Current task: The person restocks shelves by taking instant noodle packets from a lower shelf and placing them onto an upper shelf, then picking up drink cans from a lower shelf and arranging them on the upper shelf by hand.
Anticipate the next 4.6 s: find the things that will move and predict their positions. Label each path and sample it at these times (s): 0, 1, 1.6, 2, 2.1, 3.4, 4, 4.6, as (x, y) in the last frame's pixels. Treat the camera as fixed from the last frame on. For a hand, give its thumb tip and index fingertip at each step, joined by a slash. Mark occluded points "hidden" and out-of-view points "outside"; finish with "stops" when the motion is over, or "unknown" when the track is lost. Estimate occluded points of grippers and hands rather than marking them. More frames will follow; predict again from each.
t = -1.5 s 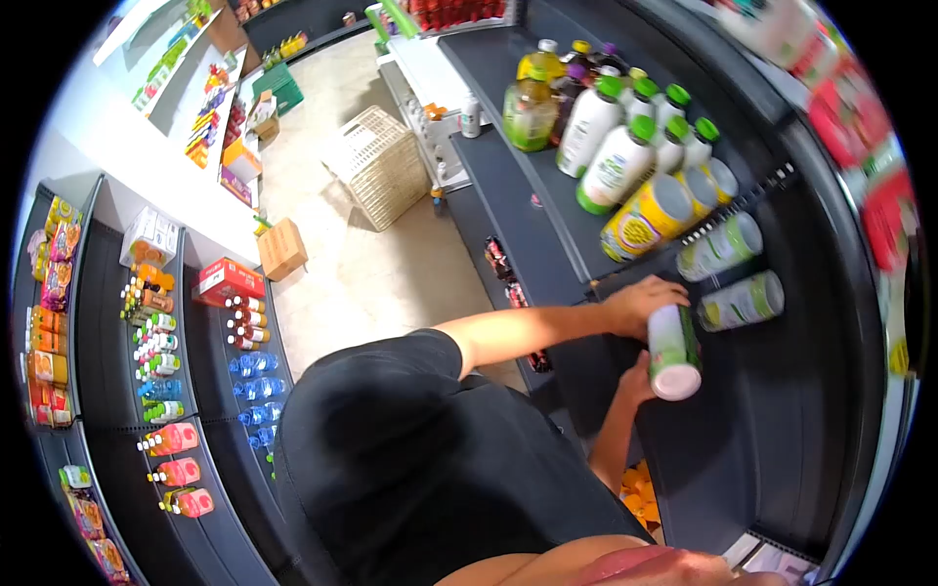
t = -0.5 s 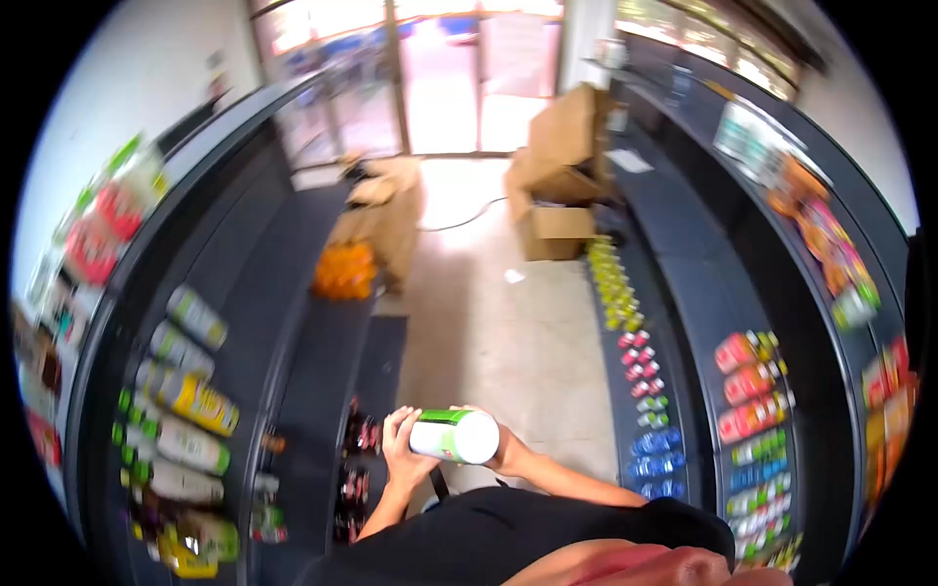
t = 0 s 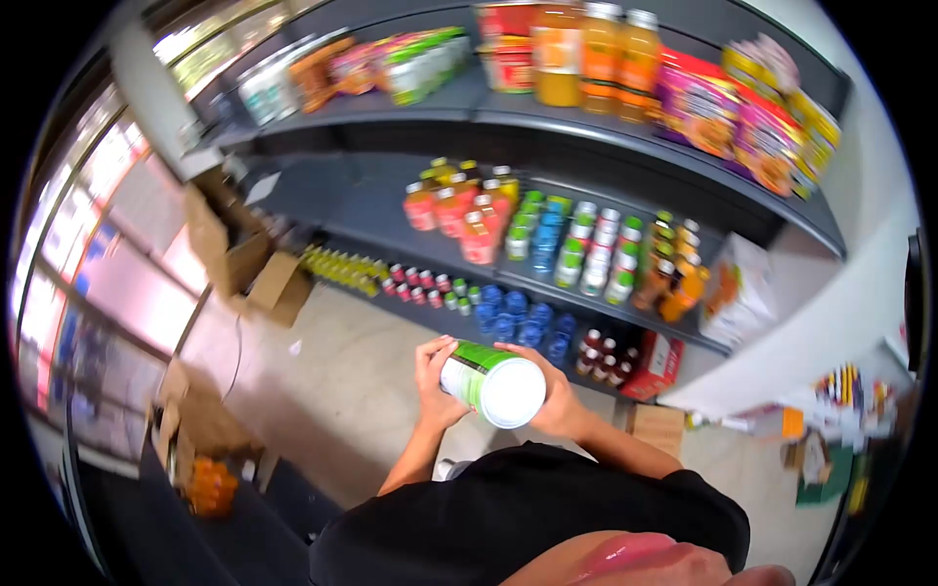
green and white drink can: (491, 384) (836, 271) (843, 171) (829, 155) (831, 154) (826, 160) (826, 160) hidden
left hand: (487, 390)/(452, 345) (815, 292)/(821, 238) (843, 215)/(845, 191) (848, 206)/(837, 183) (848, 206)/(837, 183) (535, 499)/(531, 499) (522, 511)/(518, 514) outside/(500, 585)
right hand: (499, 416)/(502, 350) (799, 282)/(822, 269) (828, 197)/(854, 179) (821, 187)/(836, 173) (822, 191)/(836, 176) (758, 314)/(753, 319) (602, 489)/(617, 487) (562, 444)/(572, 445)

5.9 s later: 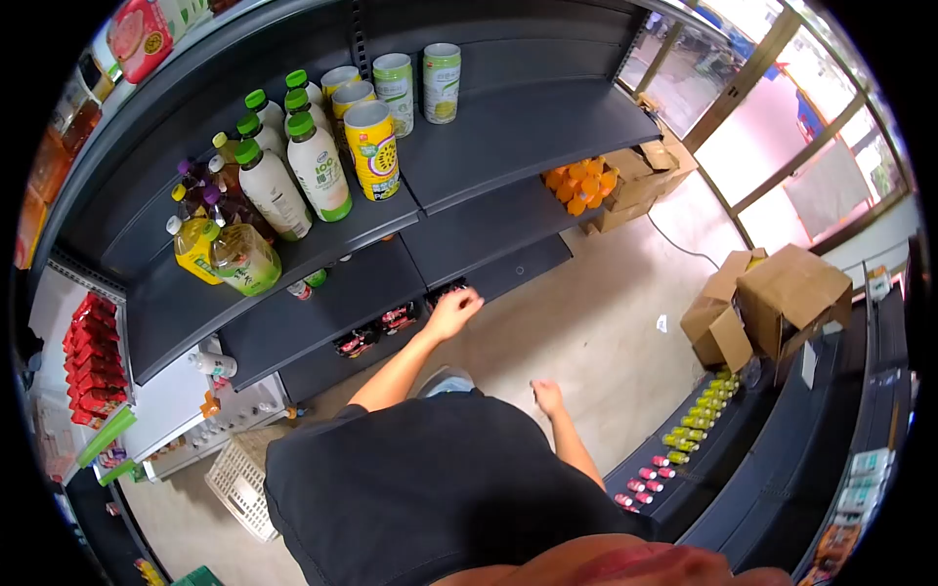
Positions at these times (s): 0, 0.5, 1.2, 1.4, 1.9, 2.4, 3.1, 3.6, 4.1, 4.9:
green and white drink can: (441, 82) (441, 82) (440, 76) (442, 76) (466, 87) (479, 100) (547, 140) (510, 228) (368, 391) outside
left hand: (481, 302)/(472, 307) (470, 120)/(450, 106) (468, 108)/(421, 91) (469, 106)/(421, 90) (481, 108)/(445, 89) (486, 117)/(458, 91) (529, 146)/(521, 115) (487, 239)/(469, 209) (367, 407)/(327, 398) (442, 585)/outside
right hand: (532, 381)/(533, 394) (524, 184)/(532, 198) (436, 76)/(451, 46) (444, 78)/(455, 48) (469, 92)/(485, 61) (483, 105)/(502, 76) (551, 153)/(561, 116) (510, 258)/(505, 202) (383, 422)/(360, 357) outside

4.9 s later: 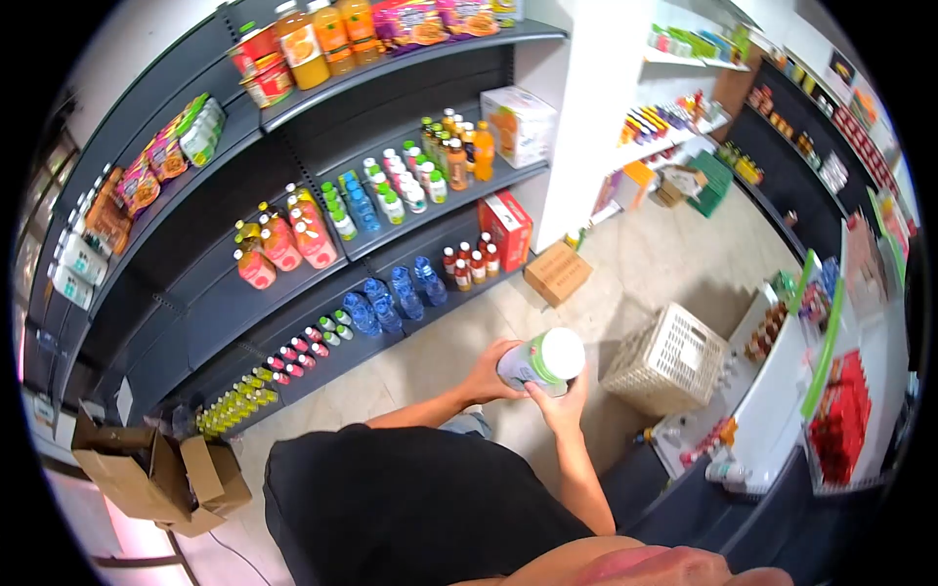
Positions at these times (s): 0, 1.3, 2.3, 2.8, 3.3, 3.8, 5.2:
green and white drink can: (541, 362) (561, 109) outside stops
left hand: (527, 394)/(526, 348) (572, 129)/(545, 100) (552, 24)/(532, 4) (547, 23)/(533, 13) (546, 125)/(545, 122) (504, 412)/(504, 420) (528, 424)/(530, 421)
right hand: (526, 385)/(566, 351) (557, 135)/(562, 110) (533, 14)/outside (528, 17)/(542, 1) (521, 17)/(539, 2) (526, 3)/(535, 0) (214, 354)/(190, 300)

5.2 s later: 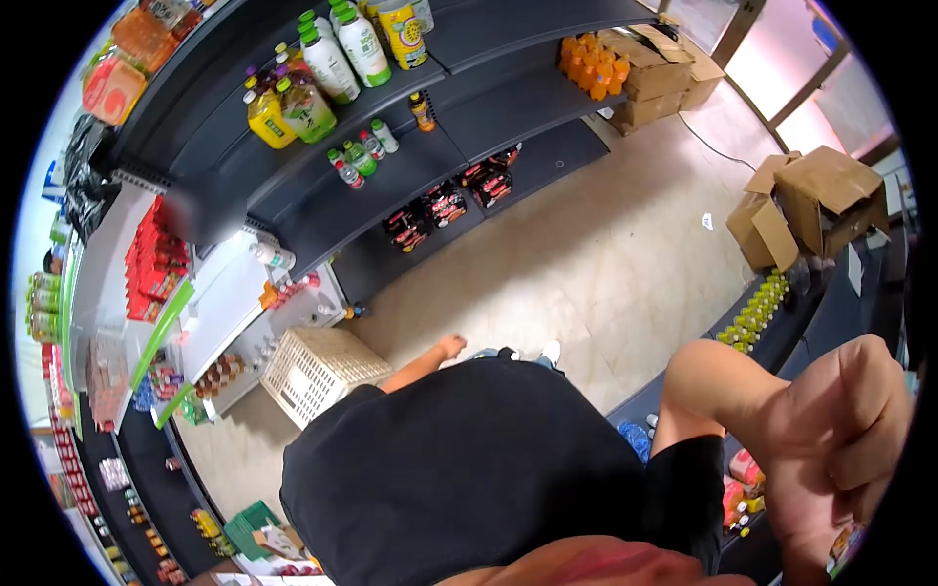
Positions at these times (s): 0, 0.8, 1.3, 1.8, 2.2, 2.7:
left hand: (467, 342)/(465, 344) (486, 337)/(484, 338) (471, 317)/(471, 319) (446, 296)/(448, 301) (467, 270)/(469, 275) (495, 319)/(498, 327)
right hand: (814, 409)/(836, 455) (860, 334)/(866, 313) (514, 148)/(512, 144) (497, 230)/(491, 230) (532, 178)/(536, 181) (509, 187)/(513, 187)

